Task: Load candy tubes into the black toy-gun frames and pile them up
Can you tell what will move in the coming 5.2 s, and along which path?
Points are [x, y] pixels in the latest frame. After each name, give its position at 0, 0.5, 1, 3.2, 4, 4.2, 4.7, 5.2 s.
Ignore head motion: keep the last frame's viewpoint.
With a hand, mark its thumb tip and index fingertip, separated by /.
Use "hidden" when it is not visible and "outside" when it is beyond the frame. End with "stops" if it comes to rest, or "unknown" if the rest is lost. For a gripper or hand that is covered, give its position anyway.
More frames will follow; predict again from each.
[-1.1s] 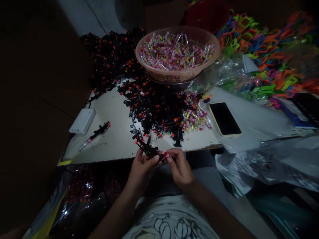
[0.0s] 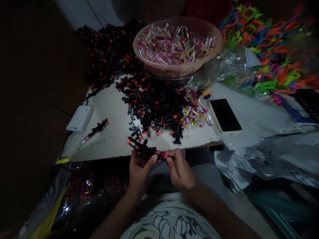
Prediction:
black toy-gun frame with orange tip: hidden hidden hidden [130, 134] [137, 151] [136, 157] [141, 154] [135, 153]
clear candy tube with green cap: hidden hidden hidden [193, 134] [177, 141] [165, 150] [156, 162] [157, 159]
left hand: [157, 155]/[145, 147] [156, 157]/[145, 149] [157, 155]/[147, 148] [137, 142]/[133, 131] [132, 159]/[138, 145] [136, 160]/[139, 151] [146, 161]/[147, 150] [145, 157]/[142, 151]
right hand: [168, 159]/[165, 156] [167, 162]/[163, 159] [167, 161]/[165, 158] [190, 136]/[194, 138] [177, 143]/[177, 135] [165, 152]/[163, 145] [152, 162]/[147, 158] [156, 159]/[155, 158]

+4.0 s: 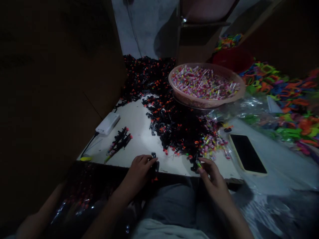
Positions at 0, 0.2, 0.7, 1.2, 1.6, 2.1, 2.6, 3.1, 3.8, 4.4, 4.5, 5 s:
black toy-gun frame with orange tip: [155, 166] [155, 172] [164, 170] [158, 168] [158, 168] [158, 171] [157, 173] [159, 174] [123, 138] hidden hidden hidden
clear candy tube with green cap: [200, 166] [187, 173] [180, 183] [180, 180] [180, 178] [180, 179] [178, 182] [178, 180] hidden hidden hidden hidden
black toy-gun frame with orange tip: hidden hidden hidden hidden hidden hidden hidden hidden hidden [161, 146] [164, 150] [169, 165]
clear candy tube with pink cap: hidden hidden hidden hidden hidden hidden hidden hidden [212, 161] [211, 166] [203, 166] [187, 175]
left hand: [148, 173]/[157, 160] [155, 174]/[160, 166] [170, 179]/[169, 167] [169, 174]/[163, 167] [170, 176]/[163, 166] [173, 177]/[165, 169] [172, 179]/[164, 171] [173, 177]/[171, 172] [128, 143]/[121, 135] [156, 149]/[156, 143] [156, 155]/[157, 147] [172, 167]/[166, 158]
right hand: [201, 168]/[199, 160] [188, 175]/[186, 167] [176, 182]/[171, 176] [180, 180]/[177, 178] [178, 181]/[182, 179] [179, 182]/[182, 182] [178, 186]/[179, 187] [175, 183]/[177, 183] [211, 163]/[210, 160] [210, 167]/[208, 164] [203, 168]/[201, 163] [182, 174]/[183, 177]

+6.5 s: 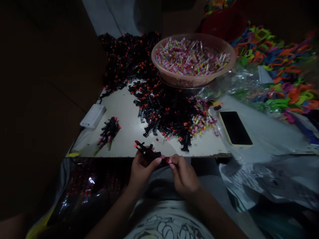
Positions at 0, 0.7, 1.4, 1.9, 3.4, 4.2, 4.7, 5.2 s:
black toy-gun frame with orange tip: [150, 155] [149, 160] [102, 134] hidden hidden hidden hidden hidden
black toy-gun frame with orange tip: hidden hidden hidden [145, 131] [155, 153] [169, 156] [196, 153] [203, 152]
clear candy tube with pink cap: hidden hidden hidden hidden [177, 160] [193, 168] [219, 168] [215, 159]
left hand: [160, 158]/[149, 149] [160, 162]/[152, 157] [105, 139]/[104, 133] [145, 137]/[143, 128] [169, 161]/[161, 152] [188, 167]/[173, 155] [217, 166]/[198, 153] [221, 156]/[210, 152]
right hand: [173, 164]/[169, 165] [162, 169]/[166, 168] [177, 158]/[177, 154] [192, 148]/[192, 139] [176, 165]/[174, 159] [194, 172]/[188, 166] [222, 172]/[212, 165] [212, 164]/[209, 158]

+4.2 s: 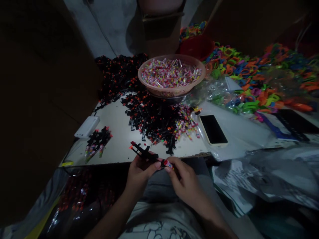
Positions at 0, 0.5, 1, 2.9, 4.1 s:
black toy-gun frame with orange tip: [147, 155] [170, 152] [179, 152] [99, 138] hidden
clear candy tube with pink cap: [168, 165] [189, 164] [192, 158] hidden hidden
left hand: [161, 163]/[152, 155] [185, 160]/[173, 152] [193, 154]/[187, 152] [110, 144]/[102, 138] [109, 148]/[106, 144]
right hand: [169, 168]/[164, 164] [191, 167]/[184, 161] [189, 162]/[188, 157] [273, 210]/[231, 202] [183, 149]/[182, 144]

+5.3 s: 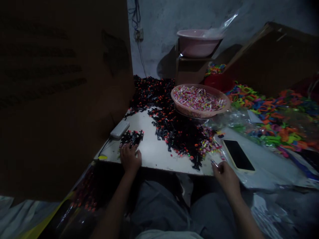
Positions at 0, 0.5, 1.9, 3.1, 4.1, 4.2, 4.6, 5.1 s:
black toy-gun frame with orange tip: hidden hidden hidden [160, 131] [160, 149] [156, 149] [166, 155] [174, 159]
clear candy tube with pink cap: [216, 165] [208, 164] [241, 174] [207, 154] [203, 162] [193, 160] [173, 156] [189, 153]
left hand: [138, 151]/[138, 146] [138, 151]/[139, 147] [141, 149]/[140, 146] [164, 133]/[159, 129] [167, 153]/[161, 151] [163, 152]/[158, 151] [169, 159]/[166, 156] [174, 164]/[176, 160]
right hand: [213, 164]/[218, 169] [206, 166]/[207, 165] [239, 173]/[239, 173] [205, 159]/[204, 155] [202, 161]/[199, 159] [194, 161]/[189, 158] [173, 155]/[172, 156] [186, 153]/[186, 152]

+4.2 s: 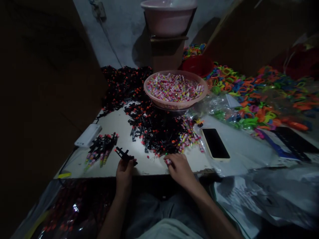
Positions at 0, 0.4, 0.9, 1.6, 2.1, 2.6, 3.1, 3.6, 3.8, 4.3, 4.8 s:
black toy-gun frame with orange tip: [126, 157] [139, 162] [148, 165] [148, 169] [149, 167] [142, 166] [142, 171] [143, 172] [142, 168] [99, 145] hidden
clear candy tube with pink cap: [168, 162] [148, 160] [160, 158] [160, 160] [161, 160] [160, 169] [160, 171] [158, 176] [156, 173] hidden hidden
left hand: [133, 159]/[131, 157] [141, 166]/[140, 162] [148, 170]/[150, 165] [149, 172]/[151, 167] [149, 171]/[151, 167] [152, 168]/[145, 163] [153, 172]/[145, 167] [154, 172]/[148, 168] [150, 168]/[145, 164] [113, 150]/[105, 142] [144, 140]/[143, 137]
right hand: [169, 163]/[164, 160] [148, 159]/[147, 160] [156, 159]/[158, 157] [159, 162]/[158, 164] [161, 162]/[158, 162] [161, 171]/[160, 170] [163, 173]/[162, 173] [157, 177]/[159, 179] [158, 173]/[160, 172] [183, 156]/[183, 154] [184, 159]/[183, 157]

